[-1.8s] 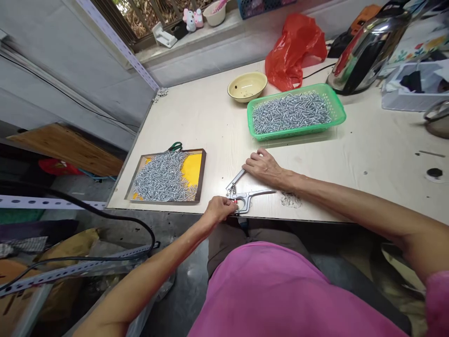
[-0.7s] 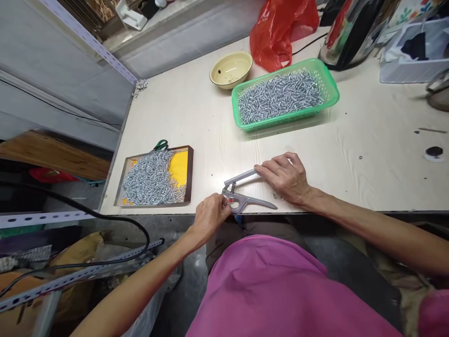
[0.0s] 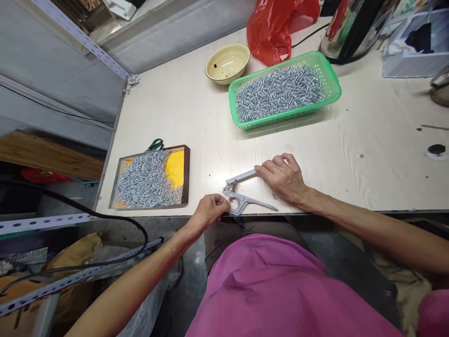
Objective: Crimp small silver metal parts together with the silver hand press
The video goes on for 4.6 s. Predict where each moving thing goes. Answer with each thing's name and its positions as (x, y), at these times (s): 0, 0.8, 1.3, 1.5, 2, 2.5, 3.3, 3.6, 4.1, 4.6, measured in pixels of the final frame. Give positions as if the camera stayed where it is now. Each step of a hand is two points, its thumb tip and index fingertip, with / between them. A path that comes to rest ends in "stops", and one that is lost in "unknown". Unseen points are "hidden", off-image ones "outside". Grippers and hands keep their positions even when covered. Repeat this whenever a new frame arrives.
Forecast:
silver hand press: (241, 194) (233, 192) (234, 192) (233, 193) (240, 189) (241, 179) (222, 182) (220, 187) (218, 198) (219, 192)
left hand: (228, 206)/(227, 208) (229, 206)/(224, 212) (232, 206)/(224, 213) (230, 205)/(224, 212) (239, 203)/(237, 182) (242, 188)/(237, 177) (255, 199)/(254, 184) (259, 202)/(257, 189) (257, 206)/(258, 193) (177, 184)/(184, 185)
right hand: (264, 171)/(257, 172) (242, 167)/(242, 172) (249, 196)/(239, 175) (248, 196)/(240, 174) (248, 196)/(244, 182) (245, 186)/(247, 178) (242, 163)/(244, 162) (225, 170)/(226, 171) (189, 198)/(191, 199) (264, 107)/(257, 94)

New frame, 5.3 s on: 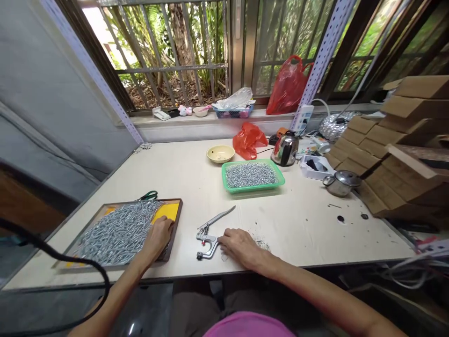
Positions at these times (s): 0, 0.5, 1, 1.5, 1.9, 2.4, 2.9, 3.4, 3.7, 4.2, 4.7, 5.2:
silver hand press: (211, 240) (211, 240) (211, 240) (211, 241) (218, 240) (216, 240) (216, 243) (215, 242) (215, 241) (223, 239) (223, 241) (206, 237)
small silver metal part: hidden (169, 228) (153, 232) (186, 248) (204, 248) (205, 249) (205, 254) (204, 254) (204, 255) hidden hidden hidden
left hand: (173, 224)/(175, 228) (174, 226)/(172, 228) (154, 229)/(152, 233) (186, 246)/(186, 245) (206, 246)/(205, 252) (210, 250)/(199, 259) (211, 254)/(201, 263) (209, 255)/(202, 263) (206, 253)/(200, 265) (222, 252)/(223, 230) (221, 244)/(220, 243) (232, 250)/(235, 241)
right hand: (223, 246)/(222, 247) (183, 227)/(180, 225) (157, 222)/(153, 225) (210, 237)/(206, 235) (240, 246)/(233, 244) (241, 244)/(234, 245) (237, 246)/(236, 246) (228, 252)/(219, 220) (226, 246)/(225, 228) (231, 250)/(230, 233) (228, 240)/(229, 243) (230, 217)/(232, 220)

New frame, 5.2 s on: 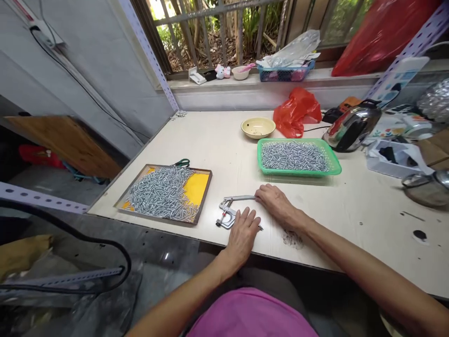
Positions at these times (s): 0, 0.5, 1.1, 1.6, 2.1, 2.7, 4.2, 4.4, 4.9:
left hand: (257, 229)/(261, 222) (252, 232)/(260, 226) (187, 184)/(187, 186) (180, 186)/(183, 188) (187, 190)/(190, 194) (229, 215)/(224, 219) (233, 225)/(226, 230) (233, 226)/(227, 231) (231, 218)/(226, 225)
right hand: (259, 197)/(260, 200) (222, 220)/(225, 224) (281, 158)/(279, 151) (264, 206)/(259, 202) (256, 214)/(250, 212) (261, 214)/(259, 219) (255, 220)/(254, 206) (254, 222)/(245, 193) (251, 216)/(252, 203)

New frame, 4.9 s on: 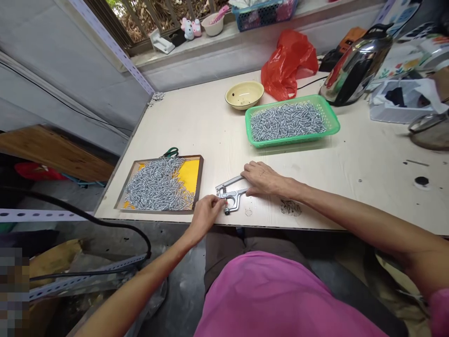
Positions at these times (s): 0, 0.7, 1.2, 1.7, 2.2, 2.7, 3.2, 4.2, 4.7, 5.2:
silver hand press: (233, 193) (243, 187) (242, 184) (229, 192) (232, 201) (232, 199) (232, 199) (232, 199) (232, 199) (232, 195)
small silver metal part: hidden hidden hidden hidden hidden hidden hidden (176, 192) (171, 194) (215, 199)
left hand: (226, 200)/(222, 206) (245, 189)/(243, 182) (244, 189)/(243, 179) (265, 208)/(266, 199) (264, 213)/(264, 203) (174, 173)/(174, 175) (174, 170)/(177, 173) (180, 191)/(178, 194) (172, 202)/(174, 199) (219, 200)/(216, 203)
right hand: (246, 193)/(246, 181) (248, 187)/(249, 182) (247, 188)/(247, 178) (245, 168)/(245, 168) (211, 205)/(214, 205) (274, 128)/(272, 126) (253, 174)/(249, 173) (175, 188)/(178, 191) (175, 189)/(174, 193) (234, 196)/(231, 195)

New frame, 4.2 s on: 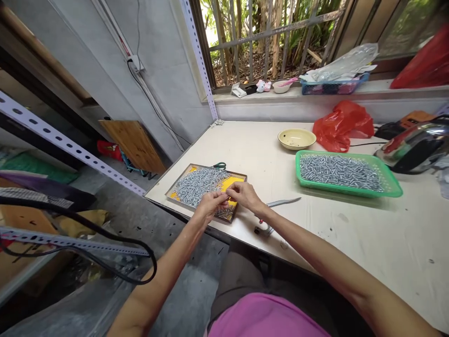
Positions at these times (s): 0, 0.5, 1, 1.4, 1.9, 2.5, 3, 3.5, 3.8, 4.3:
silver hand press: (267, 223) (267, 223) (270, 218) (272, 218) (271, 219) (271, 223) (272, 223) (282, 222) stops
small silver metal part: (227, 195) (220, 195) (259, 214) (264, 220) (265, 225) (266, 230) (265, 231) hidden hidden hidden
left hand: (232, 195)/(228, 197) (218, 202)/(220, 200) (263, 216)/(258, 218) (270, 222)/(260, 226) (270, 231)/(260, 229) (274, 236)/(259, 234) (269, 232)/(258, 238) (283, 233)/(284, 213) (287, 231)/(284, 217) (287, 224)/(282, 217)
right hand: (228, 191)/(229, 194) (225, 192)/(223, 195) (280, 217)/(274, 215) (298, 229)/(294, 232) (301, 229)/(298, 234) (287, 234)/(280, 202) (287, 233)/(287, 213) (291, 238)/(286, 214) (294, 231)/(295, 221) (292, 221)/(294, 221)

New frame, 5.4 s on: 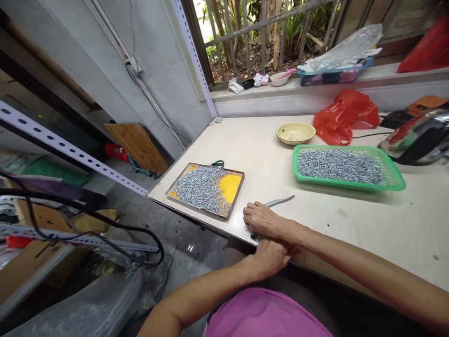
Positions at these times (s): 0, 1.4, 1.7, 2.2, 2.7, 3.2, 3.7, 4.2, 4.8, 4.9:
silver hand press: (262, 226) (275, 218) (275, 218) (271, 219) (271, 221) (270, 222) (270, 223) (284, 220) (283, 213) (284, 213)
small silver metal part: hidden (258, 206) (260, 212) (259, 223) (258, 228) (258, 230) (259, 229) hidden hidden hidden
left hand: (298, 254)/(296, 241) (263, 203)/(255, 207) (264, 214)/(257, 215) (261, 222)/(258, 227) (259, 228)/(256, 234) (261, 231)/(255, 236) (258, 221)/(257, 224) (281, 229)/(284, 210) (282, 220)/(280, 211) (282, 222)/(283, 210)
right hand: (247, 223)/(249, 225) (337, 213)/(331, 218) (358, 164)/(354, 149) (292, 228)/(291, 232) (292, 230)/(291, 233) (284, 234)/(278, 202) (286, 228)/(284, 215) (290, 233)/(291, 217) (290, 218)/(289, 212) (289, 222)/(288, 210)

